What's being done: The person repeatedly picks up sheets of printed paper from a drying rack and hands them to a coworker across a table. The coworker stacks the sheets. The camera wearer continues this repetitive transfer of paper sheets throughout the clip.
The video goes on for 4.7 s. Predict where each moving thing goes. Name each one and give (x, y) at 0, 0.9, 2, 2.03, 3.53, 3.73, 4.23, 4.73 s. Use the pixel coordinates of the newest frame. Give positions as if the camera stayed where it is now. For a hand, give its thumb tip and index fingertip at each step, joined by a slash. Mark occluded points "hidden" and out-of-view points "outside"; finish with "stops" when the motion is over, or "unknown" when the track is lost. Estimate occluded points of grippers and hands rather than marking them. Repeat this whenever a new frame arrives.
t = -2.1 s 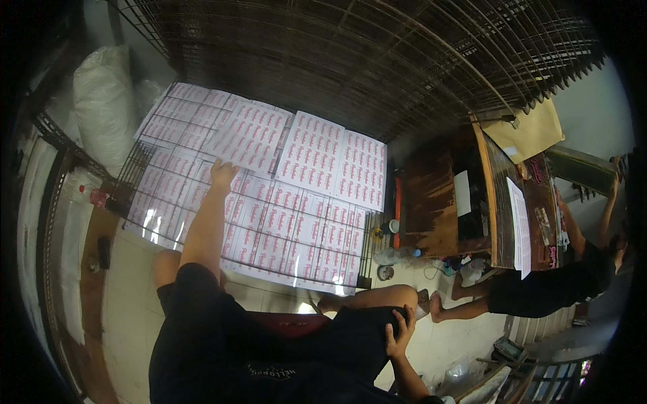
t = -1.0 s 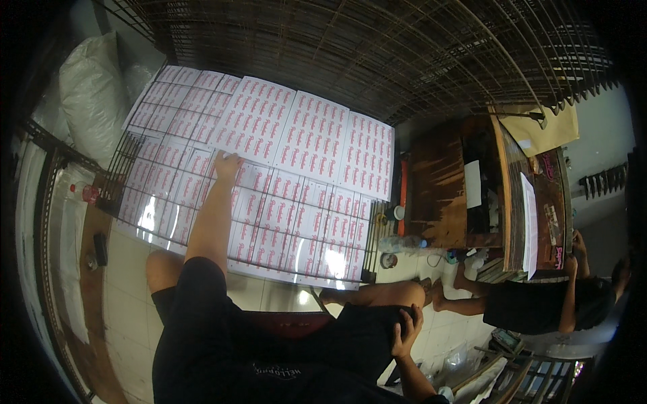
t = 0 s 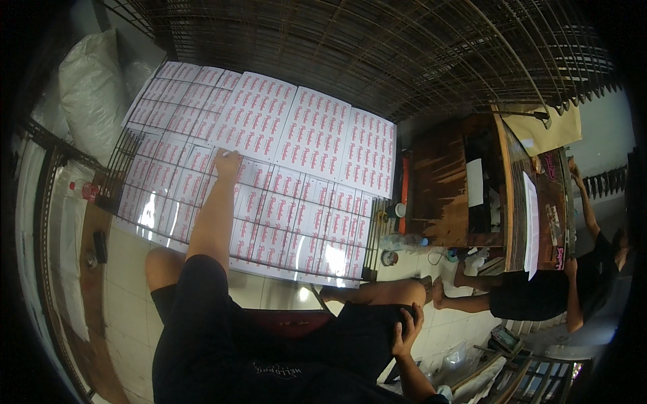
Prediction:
left hand: (236, 151)/(232, 149) (238, 173)/(231, 159) (307, 306)/(299, 293) (310, 310)/(302, 297) (317, 319)/(311, 303) stops

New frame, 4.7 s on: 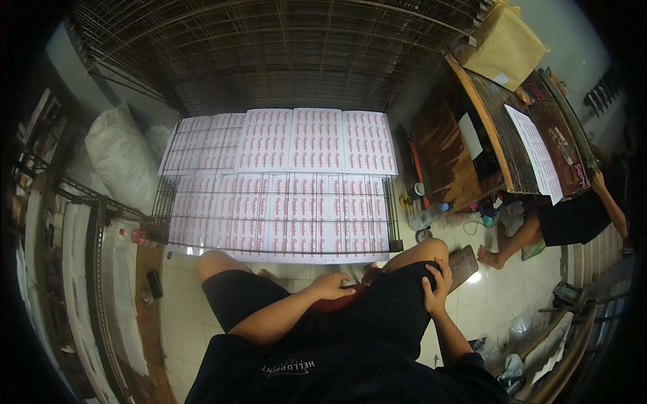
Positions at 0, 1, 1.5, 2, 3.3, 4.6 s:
left hand: (355, 293)/(349, 281) (354, 294)/(349, 281) (354, 293)/(348, 280) (356, 294)/(350, 282) (354, 294)/(349, 280) (341, 288)/(335, 277)

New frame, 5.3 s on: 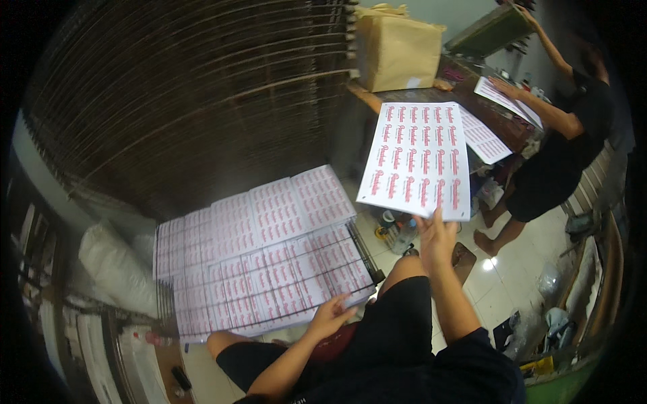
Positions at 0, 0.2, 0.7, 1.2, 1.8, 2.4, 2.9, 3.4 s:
white sheet with red printed logos: (418, 157) (380, 177) (292, 200) (183, 245) (196, 237) stops
left hand: (354, 311)/(347, 295) (372, 278)/(365, 259) (299, 277)/(291, 267) (191, 276)/(188, 274) (201, 262)/(198, 260) (207, 264)/(201, 264) (208, 264)/(204, 265) (216, 268)/(204, 264)
right hand: (437, 209)/(443, 197) (393, 250)/(392, 236) (368, 302)/(371, 267) (420, 290)/(427, 273) stops

